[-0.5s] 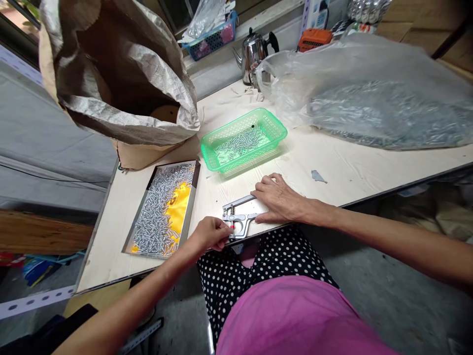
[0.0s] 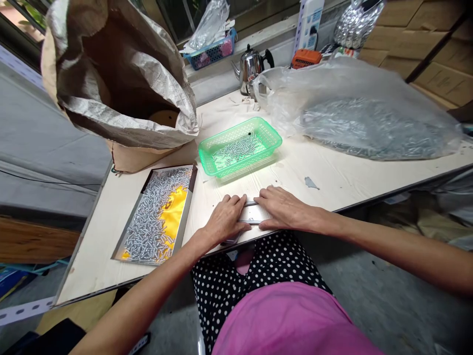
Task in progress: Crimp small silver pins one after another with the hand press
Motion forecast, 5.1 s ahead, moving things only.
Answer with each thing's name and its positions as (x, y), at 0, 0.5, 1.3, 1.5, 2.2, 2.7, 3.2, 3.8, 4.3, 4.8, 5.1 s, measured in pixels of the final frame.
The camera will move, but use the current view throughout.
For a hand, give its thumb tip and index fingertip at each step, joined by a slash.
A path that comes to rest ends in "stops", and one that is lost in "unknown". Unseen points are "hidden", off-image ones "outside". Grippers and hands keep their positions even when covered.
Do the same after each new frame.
silver hand press pliers: (249, 215) (242, 214) (216, 239) (223, 233) (224, 228) (229, 221) (229, 220) (230, 220) (230, 224) stops
left hand: (250, 224)/(249, 201) (244, 222)/(239, 211) (263, 259)/(257, 237) (207, 250)/(212, 247) (172, 194)/(173, 197) (205, 229)/(206, 234) (211, 231)/(214, 236) (225, 229)/(219, 235) (226, 237)/(221, 242) (216, 235)/(215, 243) (234, 229)/(232, 214)
right hand: (261, 225)/(258, 206) (250, 220)/(250, 208) (214, 235)/(218, 233) (206, 233)/(210, 232) (233, 231)/(234, 228) (239, 222)/(240, 221) (241, 220)/(241, 222) (242, 218)/(240, 221) (248, 231)/(234, 196) (244, 225)/(242, 208) (244, 229)/(240, 209)

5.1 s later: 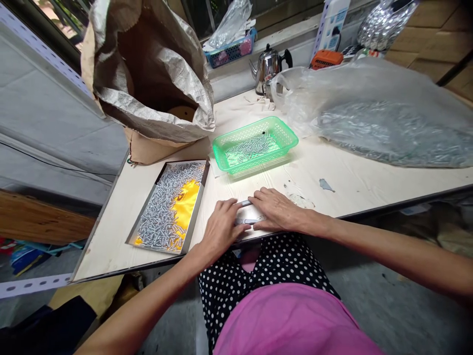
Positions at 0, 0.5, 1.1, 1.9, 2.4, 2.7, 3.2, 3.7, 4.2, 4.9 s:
silver hand press pliers: (245, 217) (254, 213) (232, 219) (223, 231) (226, 223) (228, 223) (228, 223) (234, 221) (237, 220) (238, 220)
left hand: (246, 223)/(244, 209) (255, 219)/(251, 213) (271, 240)/(268, 222) (200, 213)/(206, 213) (146, 212)/(137, 203) (129, 229)/(139, 215) (183, 205)/(187, 209) (182, 208)/(187, 212) (224, 222)/(222, 226) (232, 230)/(220, 240)
right hand: (255, 225)/(252, 205) (261, 216)/(264, 214) (261, 205)/(260, 199) (207, 215)/(208, 217) (243, 195)/(242, 193) (251, 227)/(252, 231) (251, 226)/(252, 231) (257, 221)/(257, 227) stops

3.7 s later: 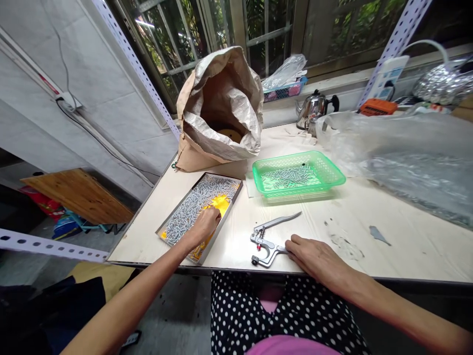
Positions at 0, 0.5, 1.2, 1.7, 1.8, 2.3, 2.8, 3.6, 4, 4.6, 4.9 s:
silver hand press pliers: (270, 246) (273, 245) (275, 246) (275, 246) (274, 245) (271, 244) (272, 244) (286, 240) (288, 238) (267, 245) (262, 248)
left hand: (217, 218)/(220, 223) (259, 243)/(256, 247) (266, 254)/(253, 261) (266, 257)/(255, 263) (266, 257)/(255, 262) (269, 257)/(257, 262) (269, 257)/(259, 262) (285, 250)/(286, 226) (287, 245)/(281, 240) (310, 276)/(306, 258) (318, 292)/(309, 264)
right hand: (294, 252)/(293, 259) (295, 252)/(291, 256) (298, 253)/(293, 257) (289, 246)/(286, 239) (286, 230)/(282, 226) (276, 220)/(278, 217) (284, 252)/(276, 219) (296, 255)/(292, 231) (292, 242)/(295, 243) (291, 222)/(291, 222) (266, 242)/(264, 242)

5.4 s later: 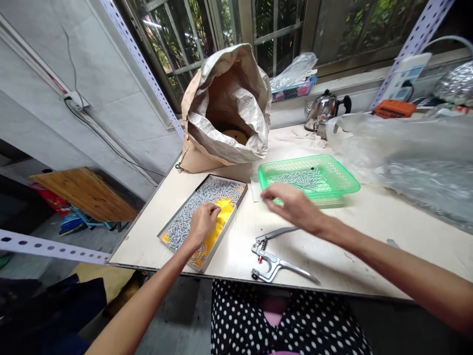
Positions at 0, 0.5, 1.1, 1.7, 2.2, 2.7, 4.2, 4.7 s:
silver hand press pliers: (272, 259) (271, 258) (280, 258) (282, 258) (284, 257) (286, 258) (279, 258) (271, 273)
left hand: (219, 210)/(220, 215) (216, 225)/(219, 231) (267, 263)/(261, 265) (270, 267)/(259, 276) (270, 266)/(261, 275) (268, 256)/(263, 259) (332, 312)/(325, 276) (333, 330)/(323, 286)
right hand: (267, 201)/(263, 203) (288, 262)/(291, 261) (301, 264)/(296, 269) (302, 265)/(295, 269) (299, 270)/(288, 228) (299, 262)/(287, 236) (300, 226)/(299, 226) (250, 256)/(253, 257)

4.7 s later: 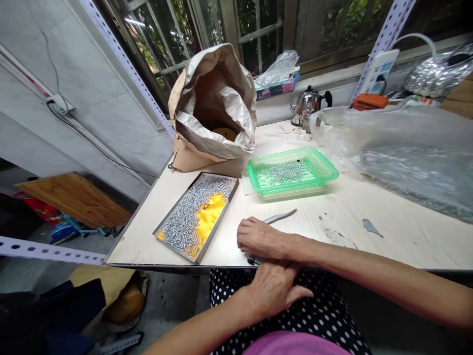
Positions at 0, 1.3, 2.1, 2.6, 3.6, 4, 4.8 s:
silver hand press pliers: (259, 256) (271, 241) (271, 242) (271, 243) (271, 243) (271, 243) (289, 241)
left hand: (314, 301)/(306, 265) (258, 244)/(254, 245) (265, 253)/(259, 255) (267, 257)/(254, 256) (270, 258)/(256, 257) (269, 258)/(256, 261) (290, 250)/(285, 235)
right hand: (241, 244)/(244, 245) (284, 243)/(286, 247) (290, 247)/(286, 250) (288, 246)/(284, 249) (287, 252)/(281, 222) (287, 249)/(277, 221) (297, 250)/(298, 239)

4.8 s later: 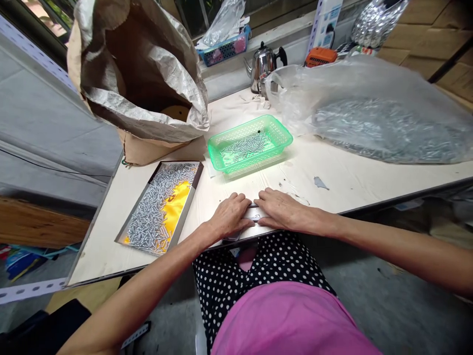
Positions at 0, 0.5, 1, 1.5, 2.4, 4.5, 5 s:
silver hand press pliers: (253, 214) (249, 212) (232, 222) (225, 236) (229, 224) hidden (233, 223)
left hand: (253, 222)/(249, 209) (252, 221)/(247, 204) (275, 251)/(269, 225) (276, 256)/(268, 228) (168, 193)/(169, 194) (210, 236)/(213, 237) (220, 231)/(219, 236)
right hand: (260, 220)/(260, 210) (257, 218)/(255, 203) (250, 193)/(251, 193) (215, 236)/(220, 236) (242, 226)/(239, 222) unknown

